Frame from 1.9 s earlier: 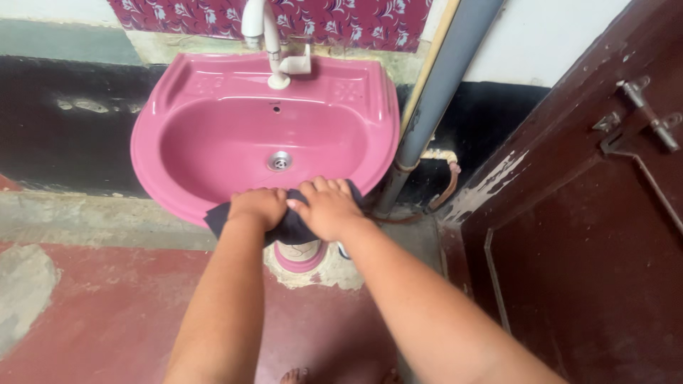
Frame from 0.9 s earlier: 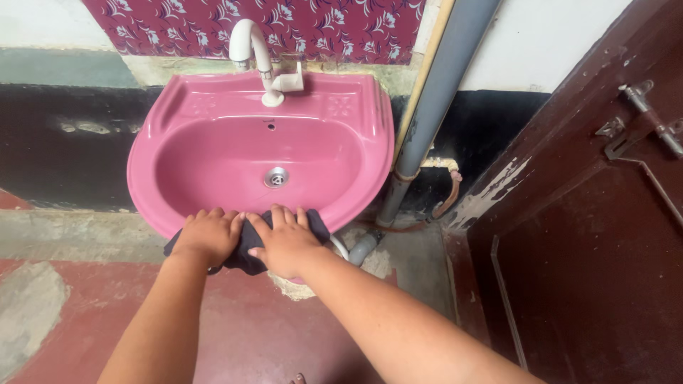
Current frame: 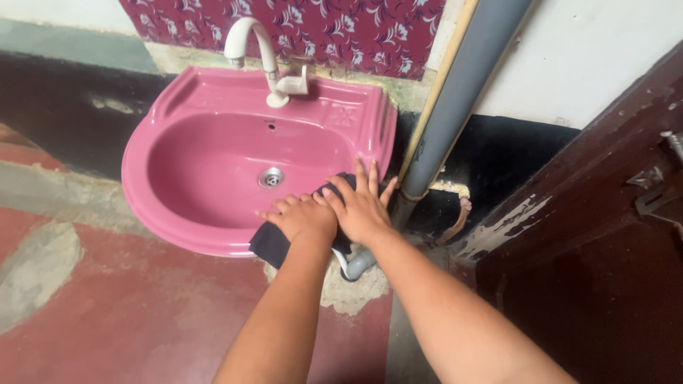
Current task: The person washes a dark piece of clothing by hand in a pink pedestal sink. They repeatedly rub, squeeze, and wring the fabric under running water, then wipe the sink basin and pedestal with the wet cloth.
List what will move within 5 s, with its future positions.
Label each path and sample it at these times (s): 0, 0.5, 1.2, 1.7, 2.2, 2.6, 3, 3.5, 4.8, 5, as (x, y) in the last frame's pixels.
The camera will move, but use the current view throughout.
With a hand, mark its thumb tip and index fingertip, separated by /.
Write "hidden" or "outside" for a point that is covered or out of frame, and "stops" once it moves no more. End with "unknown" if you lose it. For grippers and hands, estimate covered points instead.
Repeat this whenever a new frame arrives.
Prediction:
dark cloth with white print: (309, 219) (338, 214) (359, 163) (362, 149) (364, 161) (358, 189) (353, 194) (353, 173) (363, 152) (371, 171)
left hand: (318, 197)/(301, 198) (350, 183)/(341, 190) (361, 136)/(348, 142) (364, 124)/(347, 126) (359, 144)/(342, 145) (347, 177)/(332, 186) (345, 178)/(329, 195) (359, 149)/(333, 154) (366, 146)/(343, 139) (368, 170)/(348, 174)
right hand: (326, 194)/(330, 178) (352, 174)/(353, 160) (357, 133)/(365, 121) (364, 122)/(378, 114) (362, 142)/(378, 125) (352, 172)/(366, 154) (349, 184)/(362, 165) (363, 152)/(372, 127) (369, 149)/(364, 128) (371, 174)/(366, 149)

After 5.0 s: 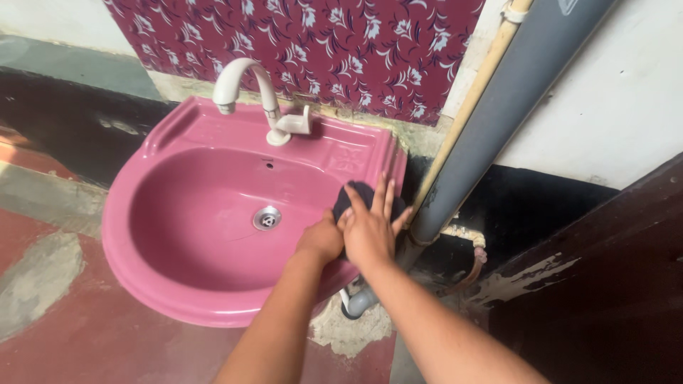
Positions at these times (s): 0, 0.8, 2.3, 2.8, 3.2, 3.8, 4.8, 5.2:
dark cloth with white print: (352, 213) (342, 211) (261, 288) (243, 293) (247, 297) (277, 251) (218, 258) (192, 220)
left hand: (349, 212)/(330, 212) (341, 202)/(316, 197) (244, 298)/(224, 290) (234, 285)/(232, 281) (246, 282)/(237, 296) (277, 265)/(271, 244) (208, 264)/(210, 249) (170, 213)/(180, 194)
right hand: (350, 217)/(347, 190) (345, 200)/(335, 177) (267, 285)/(302, 265) (253, 338)/(248, 270) (242, 283)/(270, 291) (273, 264)/(283, 243) (207, 276)/(223, 263) (167, 235)/(196, 216)

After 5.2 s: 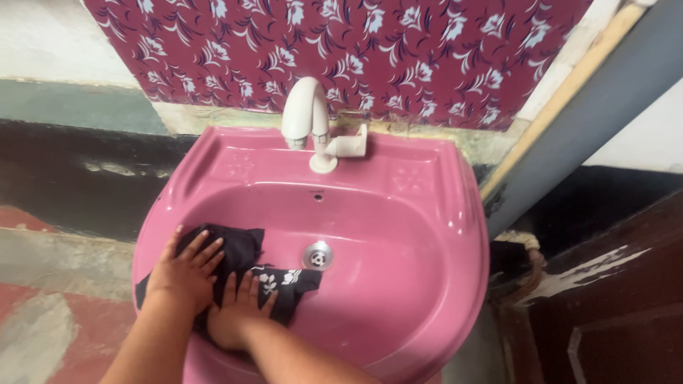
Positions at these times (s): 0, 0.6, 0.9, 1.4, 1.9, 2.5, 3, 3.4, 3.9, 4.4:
dark cloth with white print: (235, 279) (273, 303) (347, 314) (393, 263) (369, 326) (244, 312) (253, 306) (297, 342) (382, 298) (377, 285)
left hand: (211, 277)/(218, 251) (277, 322)/(249, 302) (371, 311)/(356, 307) (410, 287)/(399, 280) (376, 325)/(346, 329) (228, 321)/(225, 308) (251, 325)/(229, 301) (298, 340)/(272, 334) (392, 297)/(363, 287) (381, 302)/(372, 309)
right hand: (209, 303)/(235, 273) (280, 325)/(289, 310) (371, 308)/(377, 289) (419, 273)/(412, 244) (387, 323)/(392, 306) (235, 332)/(261, 337) (255, 337)/(267, 327) (314, 362)/(313, 343) (421, 310)/(414, 290) (405, 296)/(398, 289)

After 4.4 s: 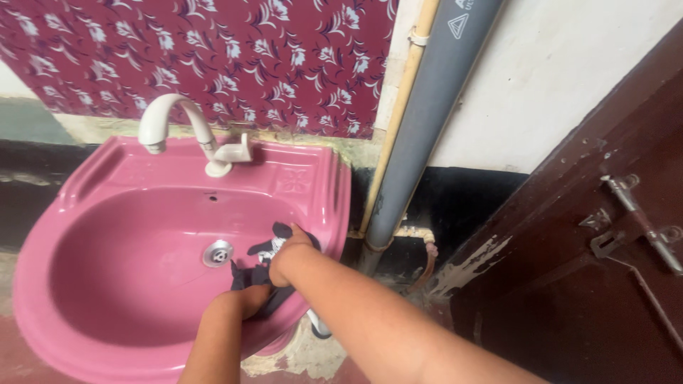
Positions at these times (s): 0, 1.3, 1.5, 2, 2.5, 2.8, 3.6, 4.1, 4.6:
dark cloth with white print: (269, 269) (263, 286) (273, 282) (259, 272) (235, 294) (254, 302) (221, 295) (204, 326) (240, 323)
left hand: (274, 283)/(272, 292) (263, 287)/(250, 292) (280, 278)/(266, 282) (258, 300)/(251, 285) (231, 295)/(220, 281) (251, 282)/(240, 270) (209, 306)/(200, 300) (202, 312)/(192, 309) (218, 313)/(213, 328)
right hand: (284, 274)/(285, 270) (265, 302)/(267, 287) (285, 290)/(283, 273) (271, 283)/(267, 259) (231, 314)/(240, 297) (246, 300)/(253, 288) (194, 318)/(218, 308) (190, 321)/(224, 323) (217, 310)/(245, 301)

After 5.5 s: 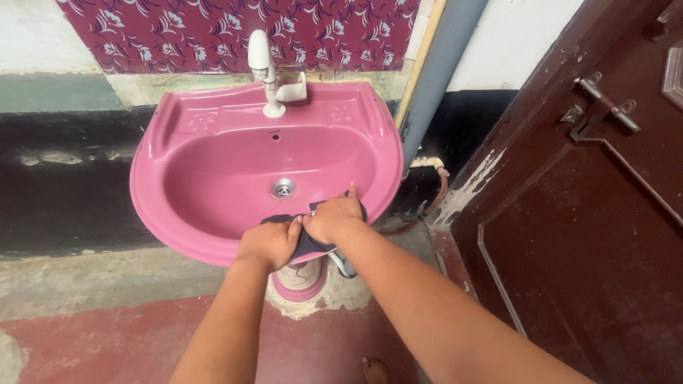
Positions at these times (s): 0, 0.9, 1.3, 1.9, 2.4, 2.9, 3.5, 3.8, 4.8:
dark cloth with white print: (307, 229) (262, 247) (309, 231) (302, 228) (275, 220) (217, 217) (223, 215) (221, 215) (179, 201)
left hand: (295, 221)/(290, 237) (257, 238)/(248, 234) (305, 220)/(295, 228) (297, 222)/(292, 235) (268, 215)/(261, 235) (207, 212)/(203, 226) (214, 207)/(209, 222) (211, 209)/(208, 224) (170, 190)/(178, 192)
right hand: (306, 215)/(327, 215) (269, 245)/(281, 234) (316, 219)/(323, 209) (306, 216)/(315, 213) (281, 211)/(297, 214) (218, 212)/(236, 231) (219, 207)/(238, 227) (216, 210)/(233, 233) (172, 187)/(194, 212)

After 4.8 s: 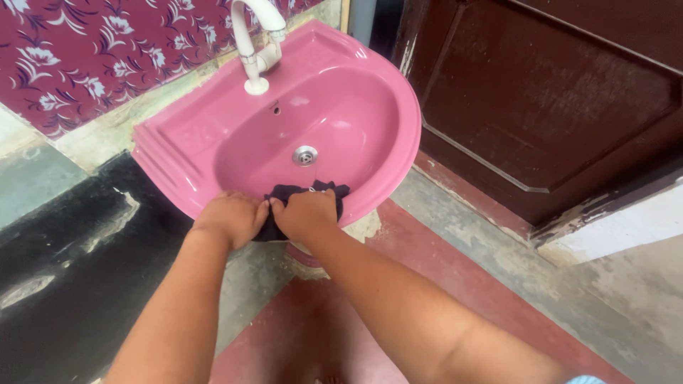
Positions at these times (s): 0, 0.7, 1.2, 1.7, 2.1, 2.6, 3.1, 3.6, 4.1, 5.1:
dark cloth with white print: (280, 210) (358, 194) (301, 213) (288, 222) (308, 215) (250, 194) (204, 151) (196, 167) (210, 179) (230, 203)
left hand: (268, 205)/(260, 208) (355, 194)/(347, 215) (289, 213)/(275, 226) (283, 220)/(268, 227) (301, 215)/(295, 225) (231, 187)/(230, 184) (196, 172)/(189, 163) (209, 186)/(190, 156) (223, 191)/(195, 138) (237, 186)/(229, 168)
right hand: (274, 199)/(296, 211) (363, 194)/(369, 176) (299, 211)/(314, 211) (284, 227)/(301, 227) (304, 214)/(329, 194) (241, 192)/(259, 200) (200, 174)/(198, 147) (205, 201)/(203, 166) (217, 199)/(221, 170) (241, 175)/(256, 180)

